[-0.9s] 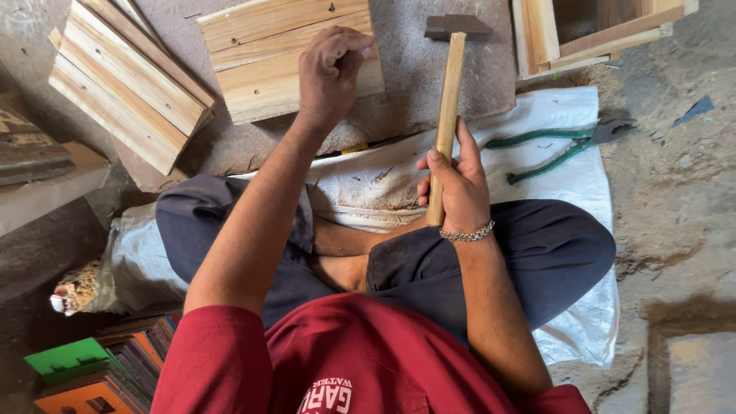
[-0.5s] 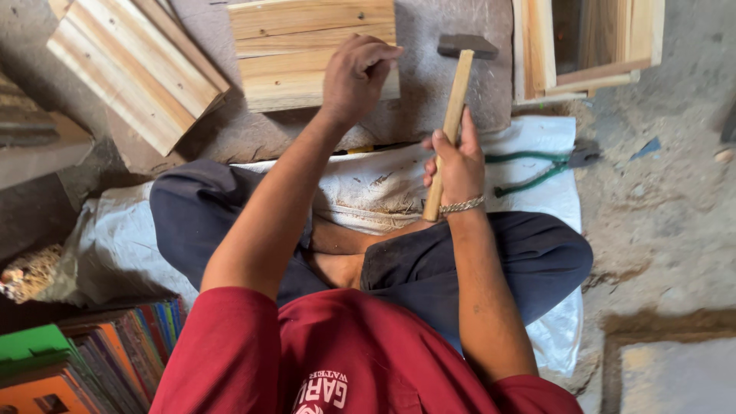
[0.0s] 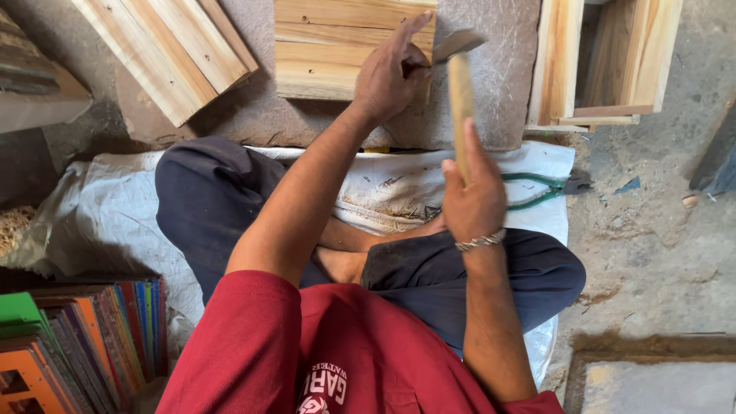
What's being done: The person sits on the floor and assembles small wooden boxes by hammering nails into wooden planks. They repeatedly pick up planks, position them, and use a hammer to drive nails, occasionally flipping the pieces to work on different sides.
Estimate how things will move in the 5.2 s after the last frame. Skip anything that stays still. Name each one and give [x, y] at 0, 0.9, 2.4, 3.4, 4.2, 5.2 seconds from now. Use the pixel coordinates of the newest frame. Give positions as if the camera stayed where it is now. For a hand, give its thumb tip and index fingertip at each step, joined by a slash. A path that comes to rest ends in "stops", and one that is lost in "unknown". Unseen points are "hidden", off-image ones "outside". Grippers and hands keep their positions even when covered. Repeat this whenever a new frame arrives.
wooden-handled hammer: [462, 101] [459, 109] [471, 117] [431, 178] [432, 213] [489, 118]
small wooden box with nailed plank top: [351, 46] [351, 46] [351, 46] [388, 65] hidden [392, 75]
left hand: [423, 74]/[424, 12] [411, 67]/[413, 5] [407, 47]/[401, 13] [354, 62]/[324, 26] unknown
right hand: [446, 161]/[476, 119] [450, 158]/[476, 124] [437, 172]/[467, 140] [410, 212]/[437, 175] [413, 242]/[442, 206] [468, 155]/[502, 127]

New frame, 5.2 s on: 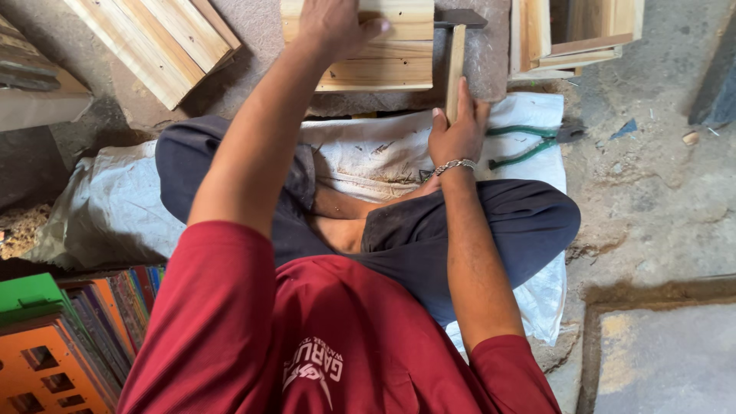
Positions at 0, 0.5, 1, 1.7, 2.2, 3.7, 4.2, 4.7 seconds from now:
wooden-handled hammer: [455, 75] [470, 68] stops
small wooden box with nailed plank top: [359, 44] [377, 55] [377, 35] stops
right hand: [436, 111]/[463, 76] [423, 96]/[436, 78] [415, 96]/[431, 80] [438, 80]/[437, 74] [437, 80]/[444, 69] [446, 102]/[468, 77] [439, 94]/[461, 71] [445, 85]/[465, 66]

